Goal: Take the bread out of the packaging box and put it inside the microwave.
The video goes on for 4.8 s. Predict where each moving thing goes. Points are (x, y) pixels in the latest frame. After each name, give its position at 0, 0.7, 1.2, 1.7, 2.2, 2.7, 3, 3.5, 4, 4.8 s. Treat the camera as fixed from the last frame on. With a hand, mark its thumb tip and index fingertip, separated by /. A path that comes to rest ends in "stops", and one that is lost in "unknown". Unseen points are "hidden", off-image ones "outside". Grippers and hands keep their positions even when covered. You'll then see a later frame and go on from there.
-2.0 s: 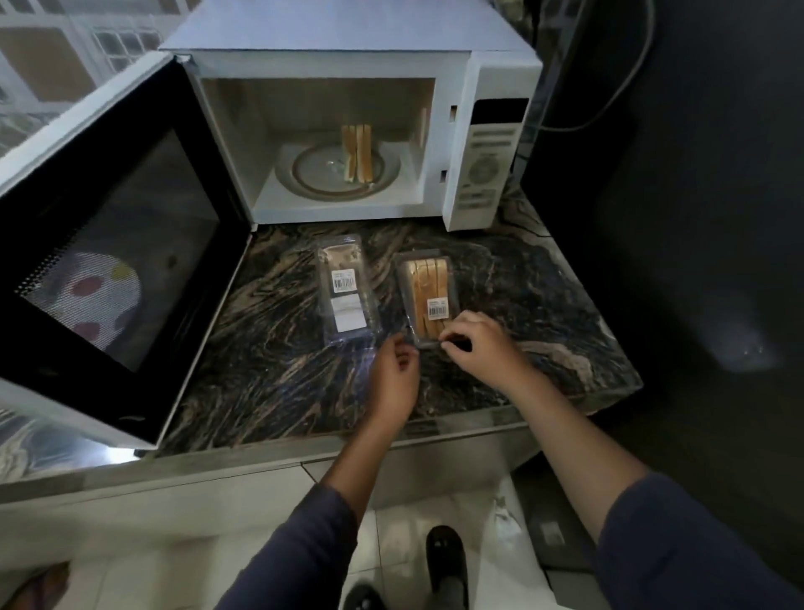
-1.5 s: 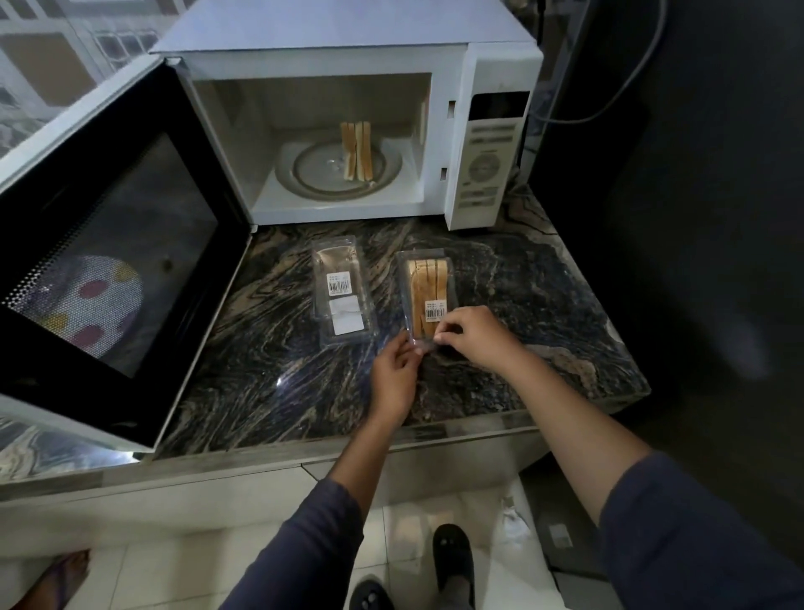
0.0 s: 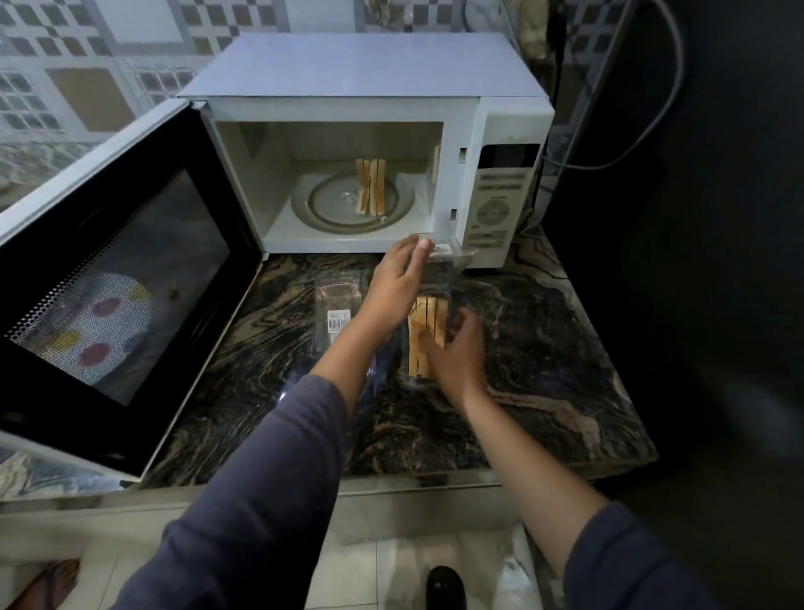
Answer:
triangular sandwich bread: (427, 335) (424, 319) (456, 308) (531, 356) (524, 307) (372, 197) (356, 175) (346, 174) (343, 177) (338, 190)
clear plastic sandwich box: (433, 302) (438, 288) (444, 322) (446, 333) (436, 329) stops
left hand: (428, 240)/(432, 245) (430, 247)/(434, 247) (438, 271)/(443, 260) (450, 303)/(456, 286) (410, 422)/(411, 369) (280, 381)/(279, 366) (295, 312)/(289, 292) (295, 291)/(286, 274) (296, 292)/(286, 272) (287, 299)/(303, 301)
right hand: (417, 329)/(451, 310) (408, 332)/(448, 300) (441, 314)/(467, 299) (523, 366)/(564, 353) (512, 321)/(561, 304) (365, 205)/(404, 188) (340, 180)/(372, 167) (324, 180)/(364, 163) (326, 188)/(362, 164) (347, 272)/(359, 260)

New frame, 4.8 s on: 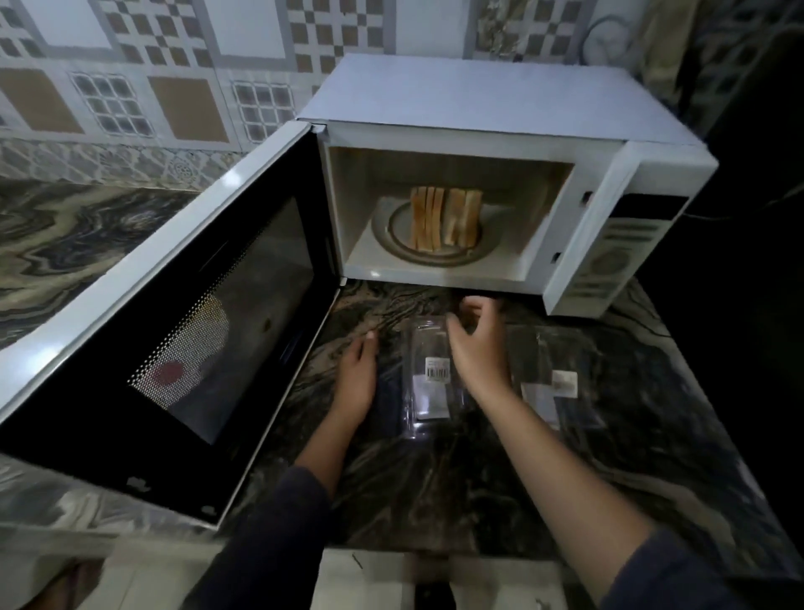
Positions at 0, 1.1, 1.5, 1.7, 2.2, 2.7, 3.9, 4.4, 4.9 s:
clear plastic sandwich box: (549, 377) (549, 377) (549, 377) (549, 377) (561, 386) (557, 390) (550, 389) (552, 390) (548, 398)
clear plastic sandwich box: (432, 374) (431, 384) (433, 386) (439, 393) (445, 386) (445, 386) (445, 386) (439, 380) (433, 383)
left hand: (373, 333)/(388, 335) (406, 423)/(409, 425) (408, 415)/(402, 411) (440, 418)/(435, 405) (552, 389)/(522, 410) (524, 424)/(530, 431) (476, 384)/(473, 373) (460, 408)/(405, 372) (439, 422)/(402, 384)
right hand: (449, 313)/(459, 300) (456, 433)/(458, 431) (467, 429)/(460, 428) (525, 445)/(516, 443) (604, 400)/(585, 415) (578, 432)/(576, 437) (563, 407)/(583, 405) (546, 406)/(577, 388) (547, 428)/(573, 396)

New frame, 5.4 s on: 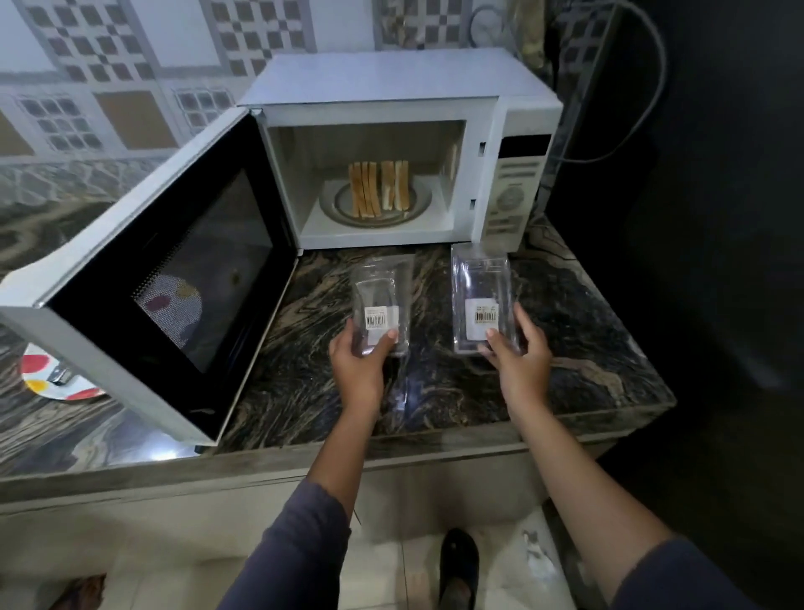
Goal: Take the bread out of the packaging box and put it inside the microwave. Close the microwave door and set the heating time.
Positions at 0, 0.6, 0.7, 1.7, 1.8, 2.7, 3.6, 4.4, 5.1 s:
clear plastic sandwich box: (482, 299) (474, 83) (470, 52) (425, 49) stops
clear plastic sandwich box: (381, 306) (345, 79) (342, 52) (354, 52) stops
microwave door: (186, 277) (186, 277) (186, 277) (186, 277) (186, 277) (238, 279) (358, 225) (359, 200) (367, 191)
left hand: (399, 328)/(364, 318) (360, 104)/(302, 99) (359, 73)/(301, 70) (359, 59)/(330, 62) (357, 55)/(324, 60) (13, 258)/(68, 274) (476, 223)/(439, 192) (483, 180)/(458, 167) (480, 194)/(481, 214)
right hand: (488, 331)/(513, 304) (474, 111)/(508, 83) (466, 73)/(497, 49) (438, 58)/(447, 60) (440, 57)/(454, 51) (64, 219)/(76, 205) (481, 166)/(469, 158) (490, 131)/(496, 116) (485, 137)/(507, 103)

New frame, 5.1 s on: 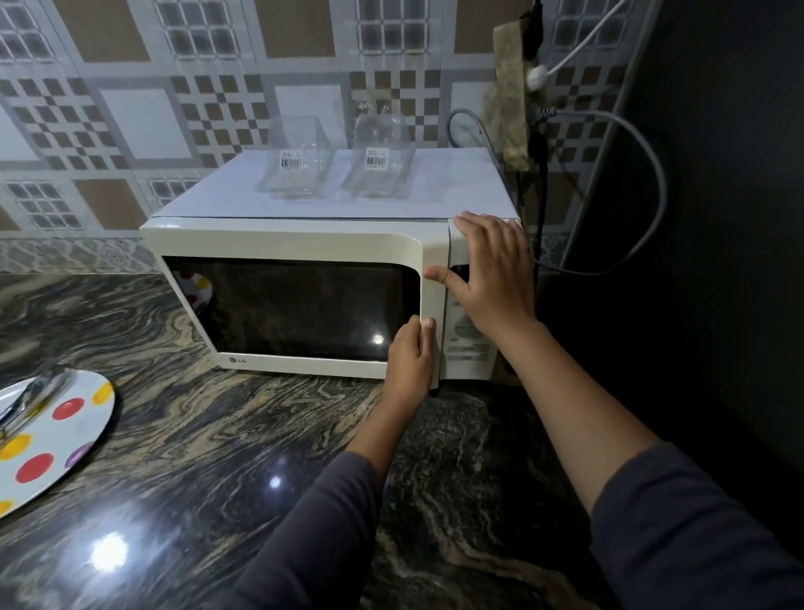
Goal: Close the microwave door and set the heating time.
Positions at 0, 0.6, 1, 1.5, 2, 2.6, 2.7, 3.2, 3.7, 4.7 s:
left hand: (430, 321)/(430, 345) (430, 316)/(432, 337) (429, 319)/(431, 338) (428, 320)/(425, 343) (427, 322)/(427, 343) (429, 322)/(428, 345) (427, 323)/(428, 345) (410, 387)/(404, 365) (410, 413)/(397, 382) (412, 413)/(398, 380)
right hand: (424, 265)/(460, 222) (423, 261)/(459, 224) (470, 278)/(519, 221) (456, 348)/(497, 303) (458, 352)/(494, 312) (465, 330)/(492, 312) (465, 330)/(491, 312) (494, 371)/(502, 357) (481, 411)/(490, 384) (480, 410)/(490, 383)

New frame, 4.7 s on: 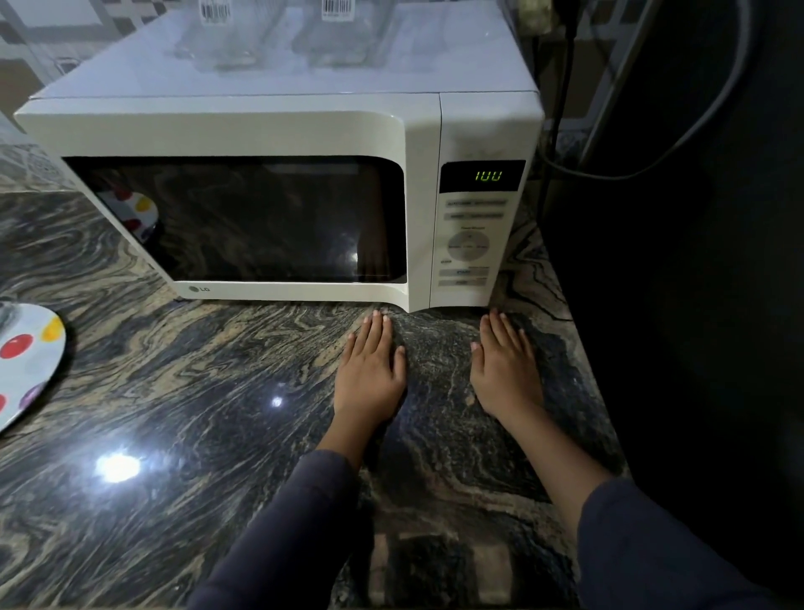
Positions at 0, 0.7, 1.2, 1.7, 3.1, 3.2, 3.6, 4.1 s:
left hand: (399, 344)/(383, 308) (400, 342)/(384, 307) (400, 343)/(384, 308) (400, 342)/(384, 308) (402, 210)/(412, 219) (407, 212)/(416, 227) (405, 216)/(413, 242) (406, 217)/(413, 241)
right hand: (476, 339)/(488, 310) (464, 288)/(489, 263) (463, 287)/(490, 264) (462, 285)/(489, 260) (465, 139)/(476, 89) (464, 137)/(475, 87) (466, 136)/(475, 86) (469, 141)/(479, 86)

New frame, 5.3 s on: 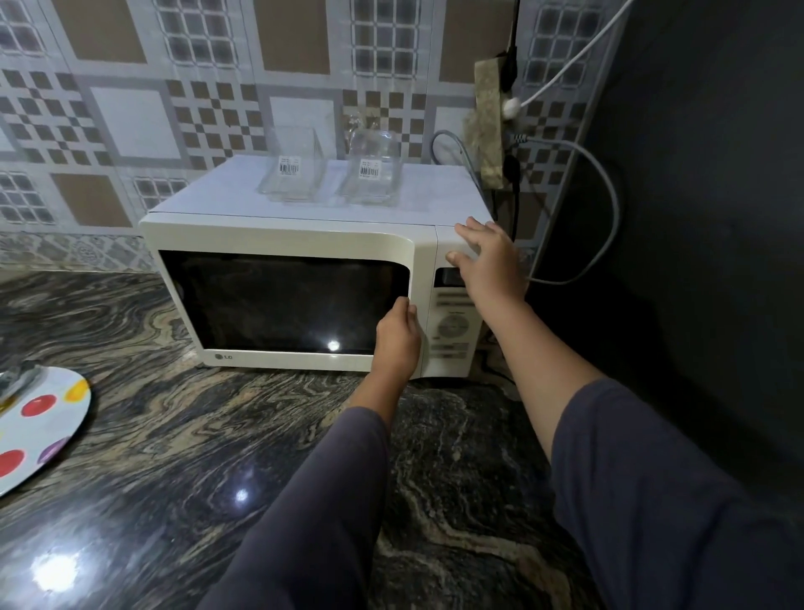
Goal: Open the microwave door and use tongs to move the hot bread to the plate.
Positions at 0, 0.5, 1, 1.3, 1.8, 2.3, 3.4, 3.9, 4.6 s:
microwave door: (291, 301) (286, 320) (226, 380) (64, 448) outside outside (39, 415) stops
polka-dot plate: (30, 421) (30, 421) (30, 421) (30, 421) (30, 421) (30, 421) (42, 440) outside outside
metal tongs: (15, 382) (15, 382) (15, 382) (15, 382) (15, 382) (15, 382) outside outside outside
left hand: (410, 304)/(414, 320) (397, 344)/(395, 365) (314, 439)/(322, 462) (72, 599)/(100, 583) outside outside outside outside outside
right hand: (454, 254)/(459, 222) (457, 256)/(460, 222) (299, 317)/(276, 305) outside outside outside (7, 480)/(30, 465) outside outside

